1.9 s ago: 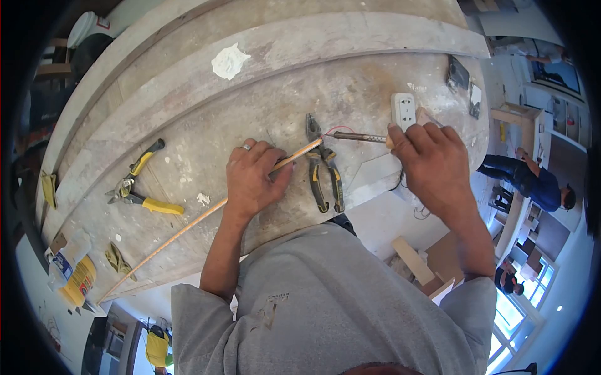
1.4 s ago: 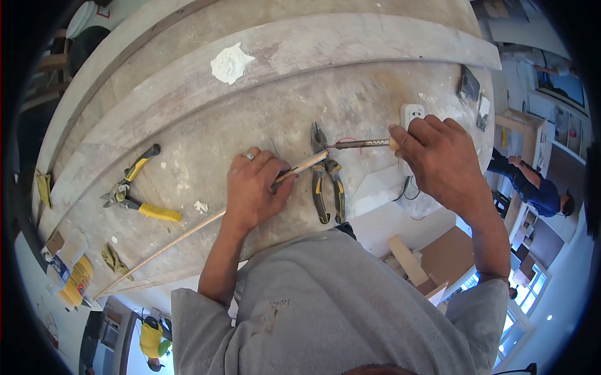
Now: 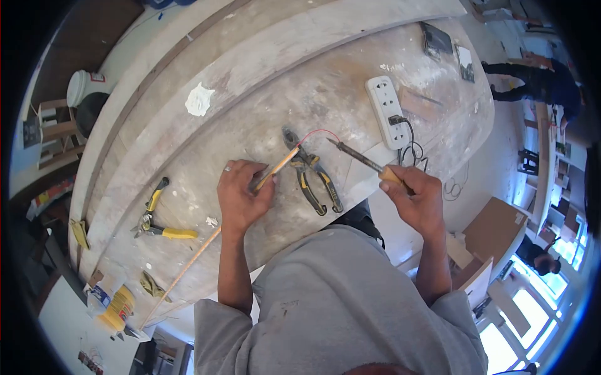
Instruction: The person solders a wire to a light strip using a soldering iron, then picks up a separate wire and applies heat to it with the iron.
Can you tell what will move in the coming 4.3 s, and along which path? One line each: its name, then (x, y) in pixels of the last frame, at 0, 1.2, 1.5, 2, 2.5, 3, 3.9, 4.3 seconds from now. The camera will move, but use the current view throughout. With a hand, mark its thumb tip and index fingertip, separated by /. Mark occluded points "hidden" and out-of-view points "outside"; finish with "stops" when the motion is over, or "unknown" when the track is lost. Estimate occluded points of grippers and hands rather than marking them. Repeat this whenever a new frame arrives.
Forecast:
soldering iron with wooden handle: (376, 168) (351, 172) (339, 171) (335, 167) (337, 139) (330, 163) (328, 166) (326, 159)
short black wire: hidden (232, 156) (221, 160) (215, 154) (192, 155) (273, 199) (299, 203) (297, 198)
curled silver solder wire: hidden (248, 180) (232, 179) (228, 188) (220, 205) (241, 239) hidden hidden
left hand: (270, 175)/(264, 167) (239, 166)/(243, 146) (228, 159)/(231, 152) (219, 158)/(218, 149) (203, 160)/(210, 151) (216, 202)/(215, 198) (286, 212)/(289, 195) (279, 207)/(282, 198)
right hand: (385, 182)/(389, 166) (359, 187)/(362, 173) (349, 185)/(350, 170) (344, 180)/(347, 166) (305, 186)/(306, 170) (303, 201)/(299, 188) (316, 194)/(320, 195) (314, 188)/(317, 191)

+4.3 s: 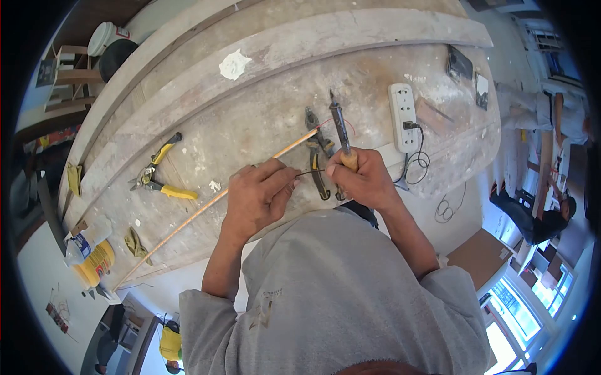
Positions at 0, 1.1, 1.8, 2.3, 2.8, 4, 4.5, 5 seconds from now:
soldering iron with wooden handle: (344, 142) (367, 141) (362, 145) (347, 136) (362, 135) (360, 123) (345, 140) (348, 145)
short black wire: (310, 172) (314, 165) (315, 167) (309, 136) (318, 146) (323, 145) (320, 151) (298, 159)
left hand: (292, 179)/(296, 169) (280, 161)/(277, 144) (283, 166)/(279, 143) (305, 168)/(308, 154) (298, 166)/(304, 159) (302, 148)/(298, 148) (313, 146)/(310, 141) (307, 158)/(298, 128)
right hand: (328, 167)/(330, 171) (345, 159)/(344, 164) (343, 161)/(343, 166) (331, 154)/(330, 159) (333, 152)/(330, 152) (337, 136)/(337, 139) (325, 156)/(326, 157) (329, 159)/(333, 167)

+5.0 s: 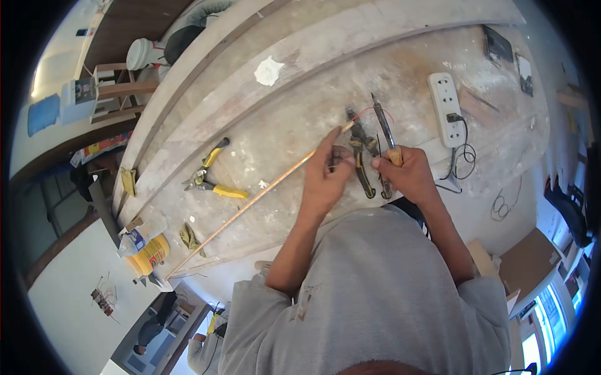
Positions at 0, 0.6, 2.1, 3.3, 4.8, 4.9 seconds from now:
soldering iron with wooden handle: (390, 142) (382, 140) (418, 148) (383, 118) (423, 144) (424, 145)
short black wire: (340, 158) (333, 159) (356, 149) (340, 146) stops
left hand: (348, 158)/(338, 127) (341, 154)/(343, 147) (362, 159)/(353, 154) (344, 155)/(342, 143) (379, 150)/(365, 157) (380, 151)/(367, 157)
right hand: (370, 157)/(376, 166) (374, 158)/(382, 163) (391, 161)/(390, 164) (368, 136)/(373, 132) (402, 157)/(402, 151) (404, 158)/(403, 153)

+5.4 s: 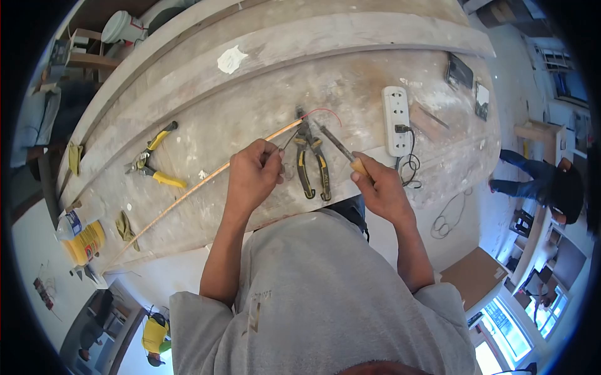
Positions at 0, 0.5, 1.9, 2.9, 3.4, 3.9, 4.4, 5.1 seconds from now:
soldering iron with wooden handle: (350, 157) (345, 156) (344, 153) (353, 149) (351, 146) (352, 144) stops
right hand: (355, 171)/(356, 151) (353, 166)/(356, 149) (351, 164)/(356, 151) (365, 159)/(364, 139) (363, 156)/(363, 138) (365, 154)/(363, 136) (367, 151)/(363, 133) (366, 150)/(362, 130)

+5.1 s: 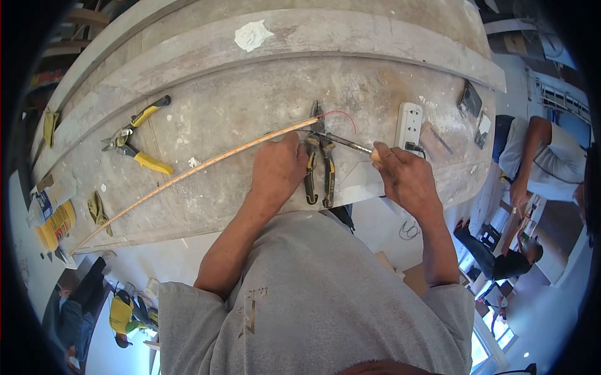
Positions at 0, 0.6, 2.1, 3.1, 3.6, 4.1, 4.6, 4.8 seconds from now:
soldering iron with wooden handle: (367, 151) (367, 152) (368, 150) (373, 141) (375, 145) (374, 145) (377, 145) (382, 146)
short black wire: (299, 131) (298, 131) (299, 131) (298, 133) (295, 133) (286, 138) stops
left hand: (297, 147)/(292, 148) (301, 148)/(294, 148) (298, 147)/(292, 150) (297, 147)/(292, 149) (296, 148)/(291, 151) (283, 158)/(279, 159) (265, 158)/(261, 153) (274, 144)/(282, 134)
right hand: (379, 164)/(379, 143) (379, 164)/(377, 141) (381, 164)/(379, 143) (388, 153)/(384, 132) (385, 159)/(383, 135) (387, 158)/(383, 136) (387, 160)/(388, 138) (390, 164)/(393, 141)

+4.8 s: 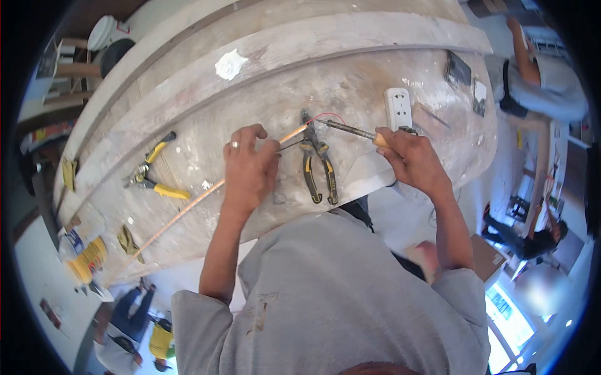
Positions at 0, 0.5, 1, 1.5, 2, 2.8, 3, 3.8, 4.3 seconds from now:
soldering iron with wooden handle: (371, 136) (371, 149) (369, 149) (365, 149) (367, 146) (368, 147) (369, 148) (367, 151) (364, 149)
short black wire: (285, 147) (289, 147) (280, 158) (279, 162) (281, 133) (293, 108) (306, 99) (316, 100) (318, 106)
left hand: (271, 156)/(275, 145) (284, 153)/(288, 145) (274, 165)/(278, 162) (276, 167)/(277, 170) (273, 137)/(275, 132) (294, 107)/(298, 104) (307, 97)/(308, 82) (315, 102)/(313, 96) (317, 104)/(316, 99)
right hand: (382, 151)/(380, 129) (383, 164)/(381, 145) (380, 164)/(380, 146) (376, 164)/(376, 145) (380, 161)/(378, 143) (381, 159)/(379, 141) (382, 161)/(380, 143) (382, 164)/(379, 147) (379, 161)/(375, 143)

